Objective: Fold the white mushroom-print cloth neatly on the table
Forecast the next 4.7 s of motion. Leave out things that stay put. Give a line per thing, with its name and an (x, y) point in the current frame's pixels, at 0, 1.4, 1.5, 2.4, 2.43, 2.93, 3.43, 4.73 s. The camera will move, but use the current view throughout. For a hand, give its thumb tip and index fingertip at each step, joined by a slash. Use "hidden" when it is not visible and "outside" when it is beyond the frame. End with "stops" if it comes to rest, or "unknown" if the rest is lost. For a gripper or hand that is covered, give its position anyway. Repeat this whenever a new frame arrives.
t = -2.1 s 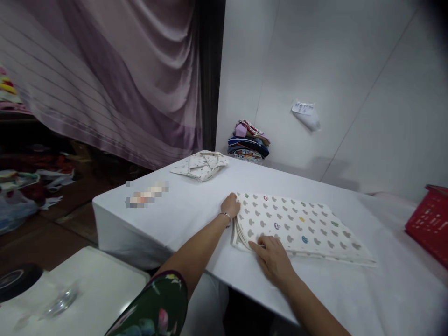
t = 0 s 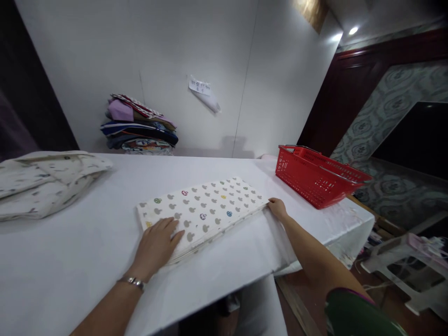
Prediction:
white mushroom-print cloth: (209, 212) (208, 217) (207, 216) (208, 213) (209, 214) (208, 216) (213, 215) (218, 208)
left hand: (180, 231)/(179, 224) (180, 235)/(179, 226) (179, 235)/(179, 226) (180, 224)/(178, 216) (181, 220)/(178, 212) (177, 207)/(170, 200) (179, 208)/(171, 200) (155, 251)/(159, 243)
right hand: (269, 204)/(265, 203) (232, 188)/(233, 181) (216, 191)/(216, 183) unknown

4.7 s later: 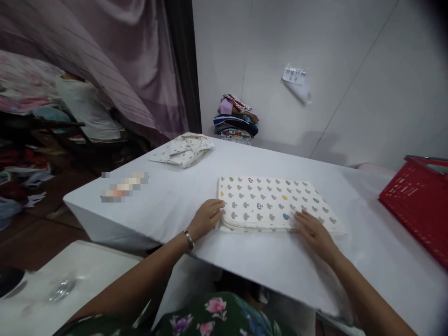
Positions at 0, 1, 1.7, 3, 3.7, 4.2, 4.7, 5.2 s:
white mushroom-print cloth: (274, 203) (271, 205) (273, 204) (264, 207) (262, 206) stops
left hand: (222, 211)/(225, 207) (222, 225)/(229, 221) (231, 196)/(231, 189) (238, 188)/(232, 180) stops
right hand: (298, 226)/(293, 217) (236, 229)/(232, 226) (229, 231)/(224, 228) (256, 186)/(259, 178) (283, 182)/(289, 178) (303, 183)/(308, 187) (304, 179)/(308, 183) (303, 179)/(307, 178)

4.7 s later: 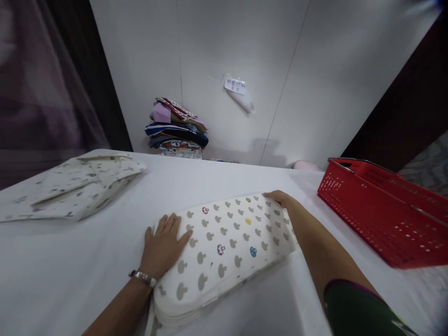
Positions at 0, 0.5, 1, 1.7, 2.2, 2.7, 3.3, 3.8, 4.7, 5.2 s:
white mushroom-print cloth: (225, 245) (225, 243) (225, 243) (228, 241) (228, 240) (229, 242) (232, 239) (232, 244) (241, 244) (236, 245)
left hand: (188, 233)/(180, 219) (188, 233)/(180, 218) (189, 232)/(181, 219) (190, 231)/(182, 218) (188, 231)/(182, 219) (175, 232)/(179, 226) (166, 324)/(174, 300) (166, 331)/(176, 314) (174, 246)/(172, 230) unknown
right hand: (265, 193)/(268, 196) (263, 193)/(267, 191) (257, 208)/(260, 199) (295, 224)/(295, 227) (292, 228)/(299, 231) (314, 227)/(312, 237) (302, 233)/(304, 238) (279, 245)/(275, 232) (220, 285)/(216, 260) (198, 246)/(200, 225)

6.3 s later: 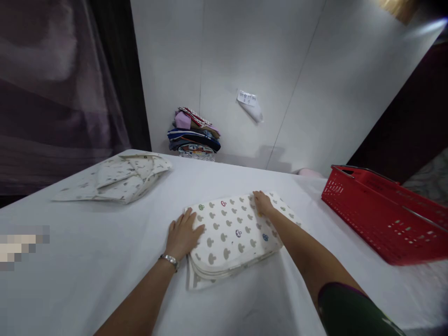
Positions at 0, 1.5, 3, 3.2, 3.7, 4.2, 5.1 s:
white mushroom-print cloth: (242, 231) (240, 229) (239, 216) (240, 216) (243, 217) (243, 216) (246, 219)
left hand: (201, 226)/(195, 214) (198, 217)/(187, 207) (195, 224)/(180, 209) (195, 230)/(186, 212) (202, 233)/(195, 220) (226, 252)/(225, 243) (220, 256)/(219, 251)
right hand: (256, 198)/(252, 194) (275, 199)/(279, 197) (288, 211)/(290, 216) (290, 214)/(292, 216) (300, 216)/(298, 215) (297, 237)/(290, 229) (296, 236)/(291, 232)

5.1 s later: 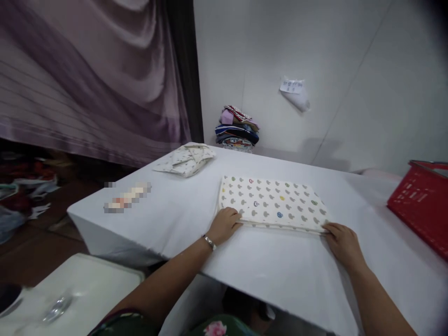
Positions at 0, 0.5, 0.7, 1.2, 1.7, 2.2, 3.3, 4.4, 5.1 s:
white mushroom-print cloth: (271, 203) (272, 204) (270, 204) (272, 206) (270, 205) (270, 203) (269, 201) (266, 200) (262, 201)
left hand: (242, 224)/(242, 220) (229, 221)/(230, 219) (223, 219)/(227, 219) (222, 216)/(225, 214) (223, 186)/(220, 184) (224, 179)/(225, 176) (220, 182)/(221, 179) (239, 201)/(238, 192) (239, 203)/(237, 194)
right hand: (328, 233)/(323, 228) (329, 234)/(323, 229) (324, 232)/(318, 225) (238, 222)/(235, 219) (226, 220)/(225, 218) (227, 221)/(222, 214) (228, 221)/(222, 215) (227, 228)/(223, 224) (291, 199)/(295, 194)

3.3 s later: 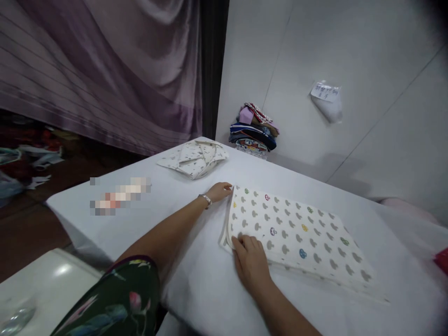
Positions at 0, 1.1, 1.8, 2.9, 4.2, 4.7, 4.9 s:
white mushroom-print cloth: (293, 231) (291, 232) (279, 226) (278, 230) stops
left hand: (231, 192)/(233, 188) (254, 224)/(253, 211) (253, 226)/(251, 212) (251, 228)/(247, 211) (260, 199)/(250, 187) stops
right hand: (239, 250)/(231, 239) (238, 263)/(232, 254) (316, 230)/(319, 223) (332, 213)/(336, 210) (315, 211)/(321, 207) (294, 208)/(296, 199) (311, 217)/(315, 207)

